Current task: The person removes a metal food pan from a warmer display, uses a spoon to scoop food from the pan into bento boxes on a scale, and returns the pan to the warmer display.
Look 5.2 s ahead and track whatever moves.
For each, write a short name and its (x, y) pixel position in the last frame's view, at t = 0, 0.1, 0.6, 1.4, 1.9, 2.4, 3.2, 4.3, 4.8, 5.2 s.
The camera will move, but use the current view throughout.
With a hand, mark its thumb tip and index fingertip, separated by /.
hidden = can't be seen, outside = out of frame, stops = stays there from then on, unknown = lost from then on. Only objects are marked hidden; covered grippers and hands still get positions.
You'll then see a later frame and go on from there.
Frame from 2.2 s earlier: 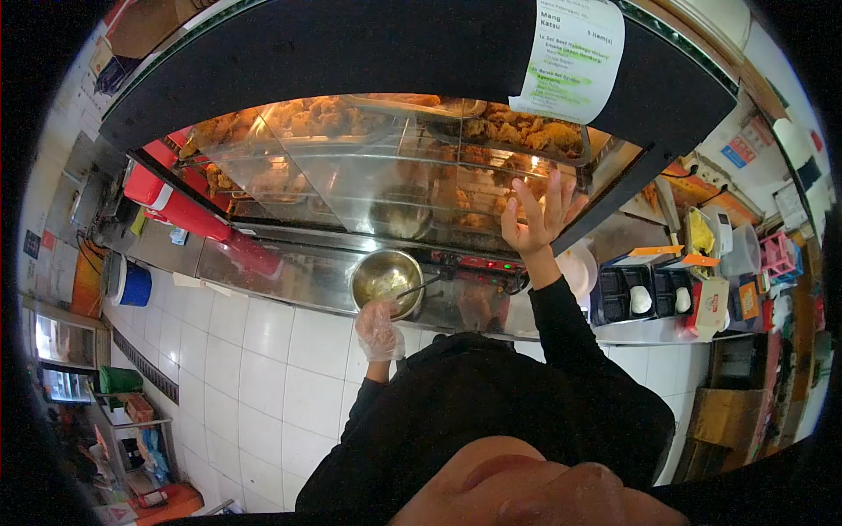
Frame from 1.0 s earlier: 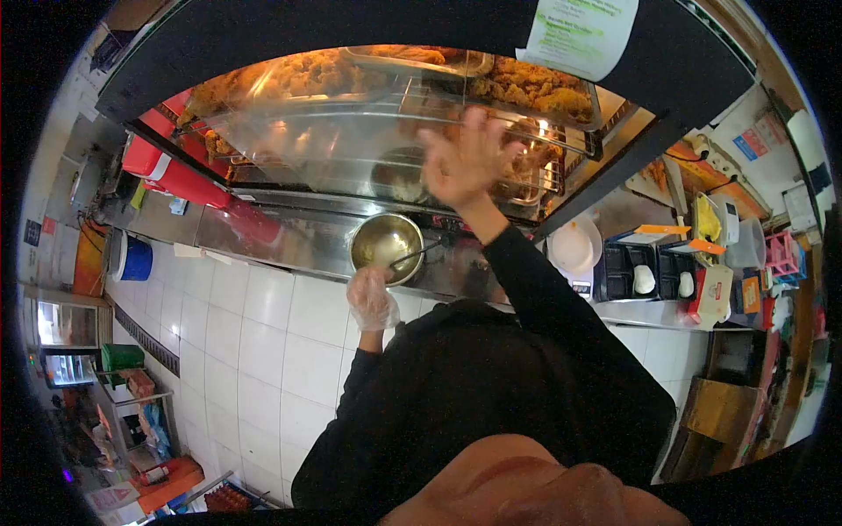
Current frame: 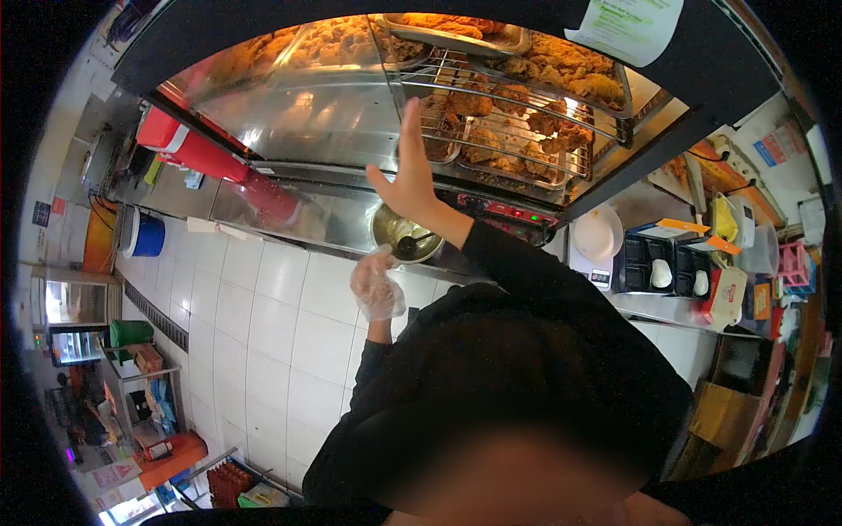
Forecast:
sliding glass door: (297, 101) (288, 102) (268, 108) stops
square metal food pan: (438, 135) (438, 135) (398, 99) (410, 123) (415, 131) (455, 182) (523, 261) stops
square metal lid: hidden hidden hidden (404, 103) (416, 111) (468, 176) (540, 263) (531, 262) (462, 244) (408, 220)
black serving spoon: hidden hidden hidden hidden (399, 111) (438, 167) (532, 263) (625, 272) (633, 263) (594, 265)
left hand: (379, 259)/(386, 255) (371, 265)/(383, 259) (378, 271)/(378, 258) (369, 154)/(371, 140) (363, 145)/(363, 135) (407, 224)/(400, 204) (494, 290)/(487, 280) (534, 261)/(522, 260) (461, 242)/(444, 242) (408, 224)/(395, 221)
right hand: (374, 166)/(417, 105) (357, 165)/(403, 104) (437, 95)/(430, 90) (468, 111)/(463, 121) (486, 122)/(490, 141) (528, 220)/(528, 228) (547, 278)/(557, 270) (629, 289)/(633, 277) (638, 280)/(643, 267) (614, 277)/(608, 262)

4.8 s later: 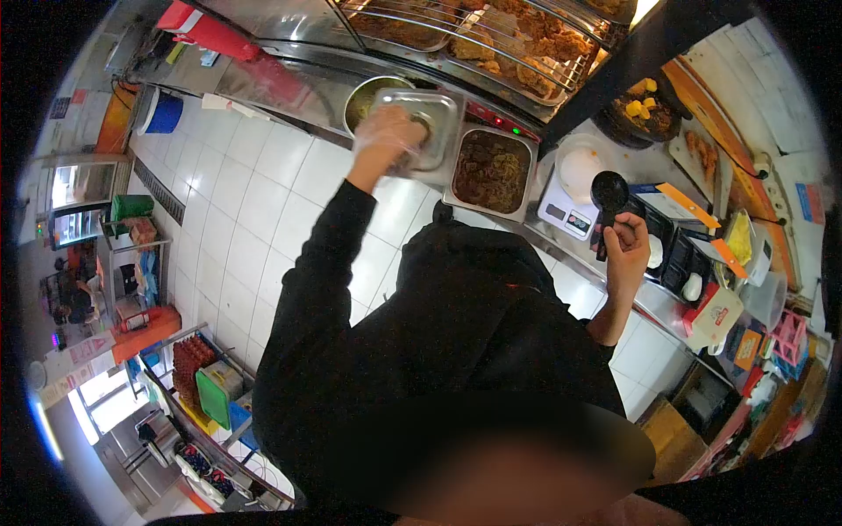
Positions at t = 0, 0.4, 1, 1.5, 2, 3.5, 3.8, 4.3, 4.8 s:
square metal lid: (416, 129) (382, 105) stops
black serving spoon: (608, 205) (558, 190) (486, 174) (478, 187) (484, 197) (478, 198) (481, 198) (514, 173) (523, 177)
left hand: (415, 127)/(401, 125) (380, 108)/(371, 104) (445, 201)/(445, 201) (446, 198)/(448, 194) stops
right hand: (609, 228)/(620, 216) (579, 213)/(577, 193) (504, 189)/(502, 185) (498, 195)/(494, 192) (498, 196)/(491, 192) (499, 204)/(492, 203) (499, 199)/(492, 198) (536, 172)/(529, 174) (540, 184)/(531, 181)

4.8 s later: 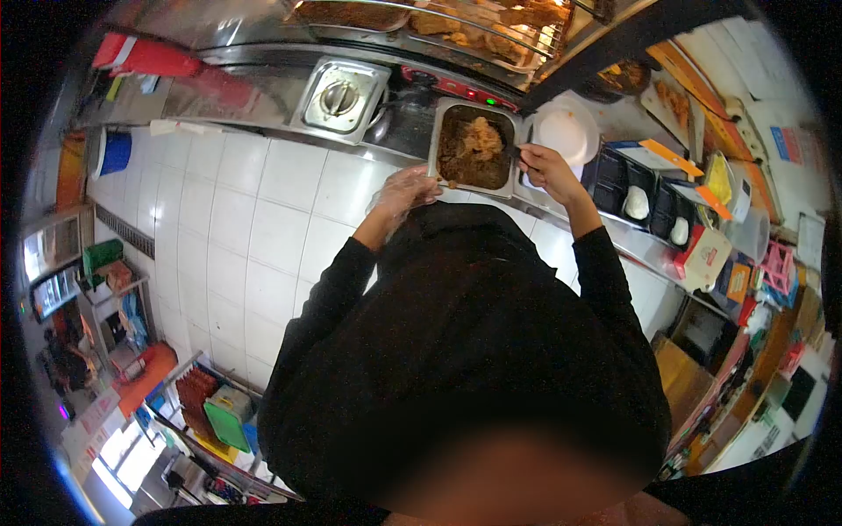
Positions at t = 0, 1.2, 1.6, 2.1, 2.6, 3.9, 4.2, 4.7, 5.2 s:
black serving spoon: (505, 147) (484, 166) (489, 159) stops
black bento box with orange lid: (624, 187) (624, 187) (624, 187) (624, 187) (623, 186) (627, 172) (631, 171) (605, 144) (587, 140)
left hand: (433, 181)/(431, 172) (430, 175)/(427, 166) (428, 173)/(424, 166) (415, 152)/(414, 153) (415, 155)/(415, 156) (402, 159)/(401, 157) (397, 159)/(396, 157) (402, 157)/(402, 156) (398, 162)/(398, 159)
right hand: (527, 153)/(516, 151) (507, 170)/(500, 168) (515, 169)/(516, 159) (607, 204)/(619, 213) (619, 209)/(619, 215) (632, 197)/(626, 200) (637, 198)/(633, 198) (608, 177)/(622, 186) (591, 165)/(608, 171)

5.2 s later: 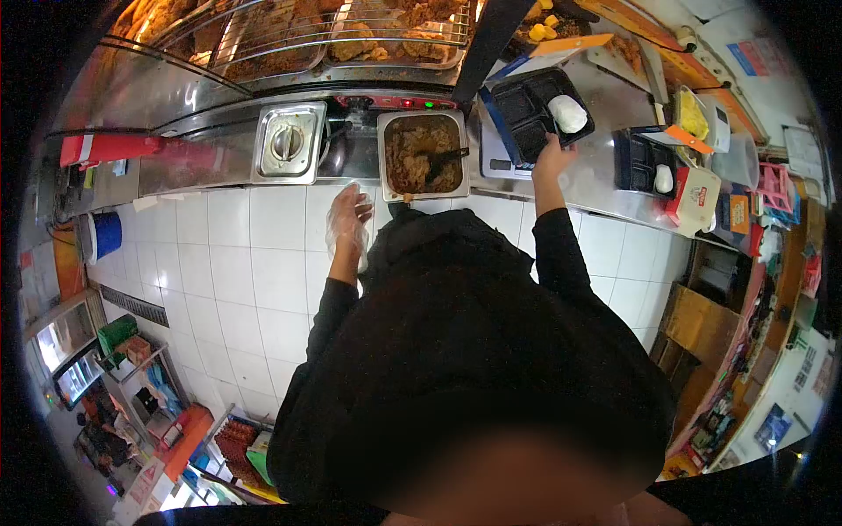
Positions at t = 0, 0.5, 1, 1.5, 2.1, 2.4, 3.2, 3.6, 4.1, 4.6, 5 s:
black serving spoon: (443, 160) (443, 160) (443, 160) (443, 160) (443, 160) (443, 160) (443, 160) (443, 160) (427, 165) (425, 169) (437, 162)
left hand: (353, 190)/(355, 186) (350, 189)/(351, 187) (352, 187)/(354, 187) (354, 190)/(355, 188) (356, 188)/(356, 189) (360, 190)/(360, 189) (356, 193)/(357, 189) (367, 197)/(367, 192) (384, 198)/(386, 197) stops
right hand: (550, 137)/(569, 138) (565, 134)/(570, 126) (551, 121)/(552, 116) (549, 122)/(559, 111) (567, 148)/(570, 142) (528, 162)/(551, 153) (519, 164)/(552, 147) (505, 189)/(511, 181) (442, 167)/(443, 164) (433, 166)/(429, 162) (449, 159)/(445, 159)

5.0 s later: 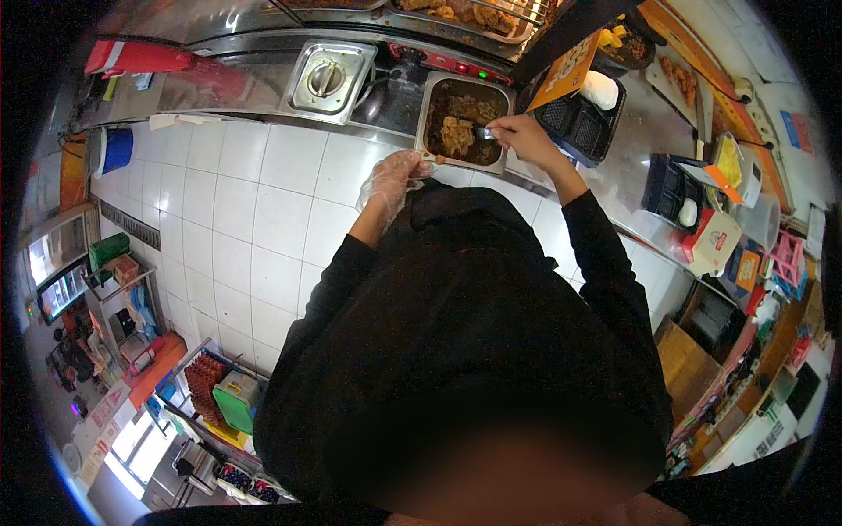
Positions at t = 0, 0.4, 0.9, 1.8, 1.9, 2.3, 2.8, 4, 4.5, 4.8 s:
black serving spoon: (479, 133) (472, 146) (472, 150) (602, 126) (591, 121) (570, 118) (574, 117) (451, 138) (469, 139) (482, 125)
left hand: (416, 153)/(422, 157) (416, 154)/(421, 157) (415, 154)/(419, 155) (389, 147)/(400, 149) (388, 146)/(400, 147) (386, 147)/(396, 148) (387, 145)/(397, 146) (416, 154)/(417, 150) stops
right hand: (494, 133)/(489, 132) (489, 146)/(484, 143) (497, 155)/(487, 149) (618, 141)/(610, 133) (605, 134)/(600, 127) (590, 141)/(584, 127) (596, 144)/(589, 127) (477, 148)/(472, 143) (489, 139)/(485, 135) (502, 136)/(498, 134)

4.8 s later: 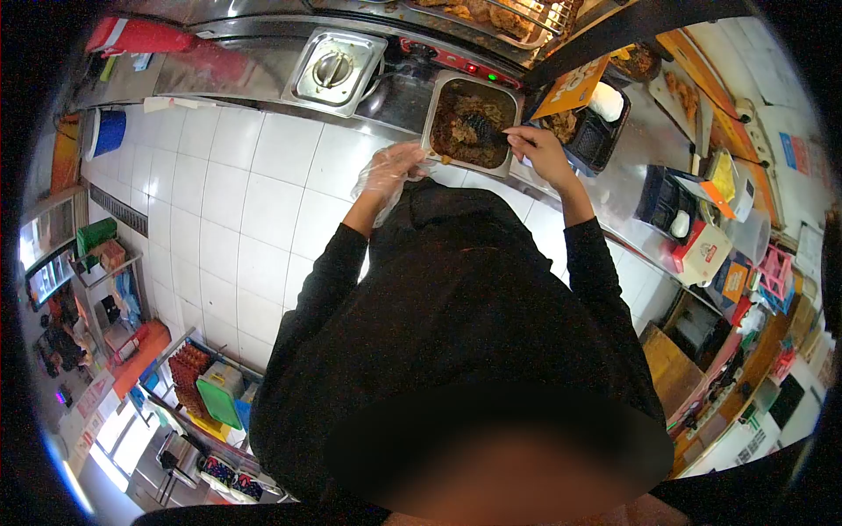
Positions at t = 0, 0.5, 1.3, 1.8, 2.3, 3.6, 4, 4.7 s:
black serving spoon: (488, 128) (477, 150) (591, 119) (597, 115) (648, 125) (494, 133) (599, 139) (601, 120)
left hand: (425, 151)/(425, 147) (422, 152)/(424, 147) (396, 131)/(407, 135) (394, 135)/(404, 137) (393, 136)/(399, 137) (407, 137)/(416, 140) (404, 133)/(412, 136) (399, 129)/(405, 134)
right hand: (509, 140)/(505, 138) (509, 162)/(498, 154) (601, 147)/(596, 132) (607, 145)/(604, 131) (670, 158)/(659, 158) (522, 139)/(518, 136) (616, 158)/(610, 151) (609, 149)/(610, 141)

